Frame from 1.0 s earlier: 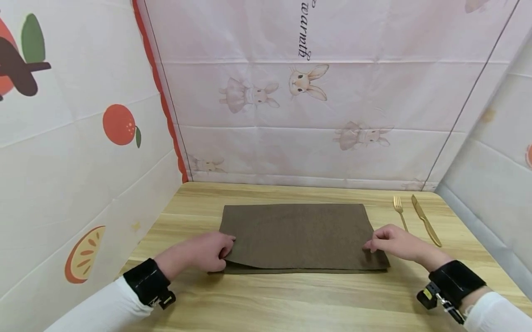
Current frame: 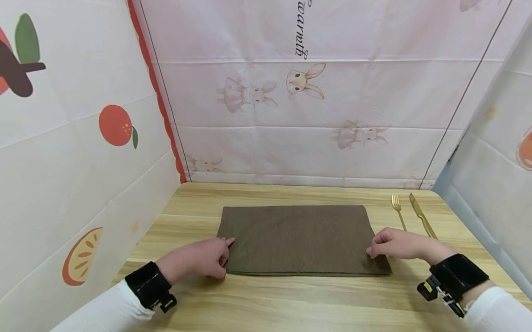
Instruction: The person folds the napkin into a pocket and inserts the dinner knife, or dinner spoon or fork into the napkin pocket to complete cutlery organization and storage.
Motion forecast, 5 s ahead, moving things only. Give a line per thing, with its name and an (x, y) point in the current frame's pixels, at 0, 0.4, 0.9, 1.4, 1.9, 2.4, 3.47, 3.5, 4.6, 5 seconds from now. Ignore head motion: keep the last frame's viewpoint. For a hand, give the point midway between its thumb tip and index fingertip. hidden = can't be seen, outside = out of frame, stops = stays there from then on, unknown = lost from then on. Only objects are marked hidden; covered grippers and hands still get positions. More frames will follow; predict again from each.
left hand: (217, 269) (218, 266) (257, 244) (287, 231) (292, 226) (292, 226) (255, 226) (254, 226) unknown
right hand: (368, 253) (368, 252) (334, 244) (297, 230) (293, 227) (292, 228) unknown

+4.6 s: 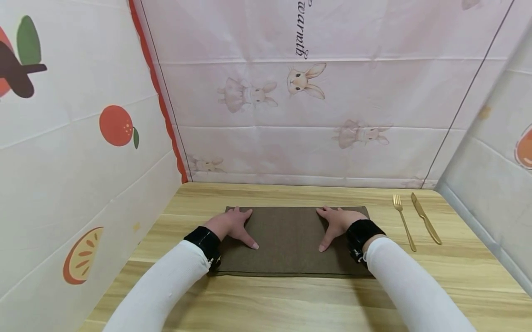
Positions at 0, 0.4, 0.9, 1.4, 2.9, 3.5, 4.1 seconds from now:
right hand: (313, 228) (335, 228) (348, 226) (346, 229) (347, 229) stops

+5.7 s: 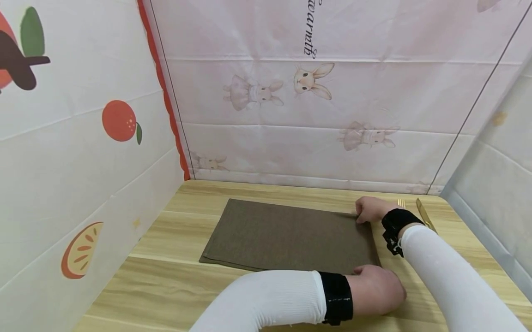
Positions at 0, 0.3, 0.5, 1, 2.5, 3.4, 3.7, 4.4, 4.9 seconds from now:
brown cloth napkin: (293, 240) (294, 240) (295, 240) (299, 239) (337, 248) (350, 247) (349, 249) (343, 251) (331, 249)
left hand: (386, 301) (385, 301) (387, 299) (388, 288) (387, 232) (399, 216) (389, 225) (369, 226) (344, 228)
right hand: (355, 218) (355, 215) (355, 213) (358, 209) (376, 167) (384, 154) (374, 154) (361, 148) (342, 152)

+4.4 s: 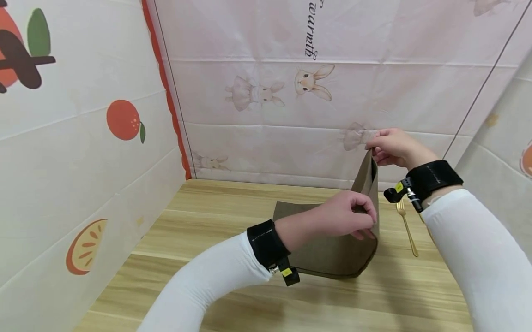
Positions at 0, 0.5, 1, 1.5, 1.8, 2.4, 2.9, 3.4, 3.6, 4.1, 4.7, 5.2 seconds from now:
brown cloth napkin: (343, 247) (332, 244) (329, 241) (324, 235) (321, 233) (307, 238) (305, 240) (306, 239) (306, 239) (307, 239) stops
left hand: (369, 222) (344, 224) (323, 230) (307, 236) (295, 242) (282, 252) (271, 254) (268, 257) (267, 256) (276, 251) stops
right hand: (361, 147) (342, 151) (325, 156) (312, 165) (301, 173) (283, 189) (279, 198) (278, 203) (278, 203) (277, 211) (296, 218) (328, 222)

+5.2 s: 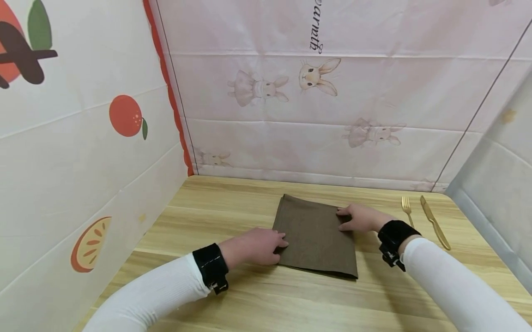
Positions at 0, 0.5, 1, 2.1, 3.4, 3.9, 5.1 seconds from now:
left hand: (279, 250) (282, 250) (333, 236) (352, 277) (299, 221) (298, 219) (288, 219)
right hand: (332, 220) (337, 221) (337, 221) (338, 221) (337, 220) (338, 223) (337, 280)

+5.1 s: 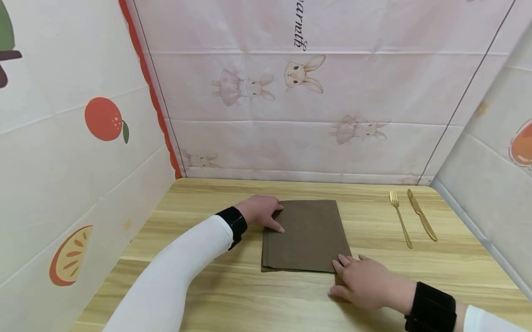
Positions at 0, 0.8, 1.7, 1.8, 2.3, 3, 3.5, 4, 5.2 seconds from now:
left hand: (279, 219) (261, 240) (271, 273) (271, 271) (279, 265) (324, 267) (339, 267) (341, 266) (336, 259)
right hand: (328, 278) (338, 241) (318, 213) stops

